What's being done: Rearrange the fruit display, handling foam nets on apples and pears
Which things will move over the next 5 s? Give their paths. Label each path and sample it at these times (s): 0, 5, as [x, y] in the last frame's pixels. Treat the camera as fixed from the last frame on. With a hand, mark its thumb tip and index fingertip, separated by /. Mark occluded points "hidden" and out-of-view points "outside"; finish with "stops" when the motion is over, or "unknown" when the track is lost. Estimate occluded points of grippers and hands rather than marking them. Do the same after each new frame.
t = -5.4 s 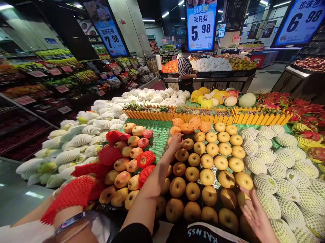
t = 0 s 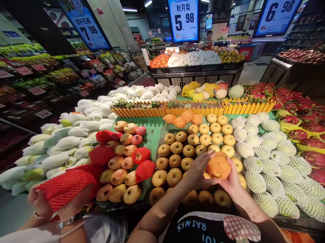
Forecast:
pear with orange foam net: [218, 166] [170, 128]
pear with orange foam net: [187, 115] [210, 159]
left hand: [219, 179]/[217, 159] [207, 159]/[208, 150]

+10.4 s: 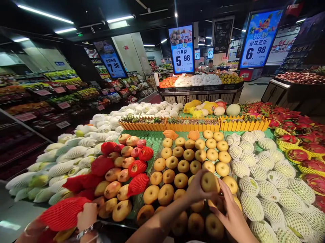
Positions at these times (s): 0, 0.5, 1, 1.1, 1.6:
pear with orange foam net: [209, 182] [182, 131] stops
pear with orange foam net: [193, 135] [193, 135] [195, 133] [195, 134] [215, 159]

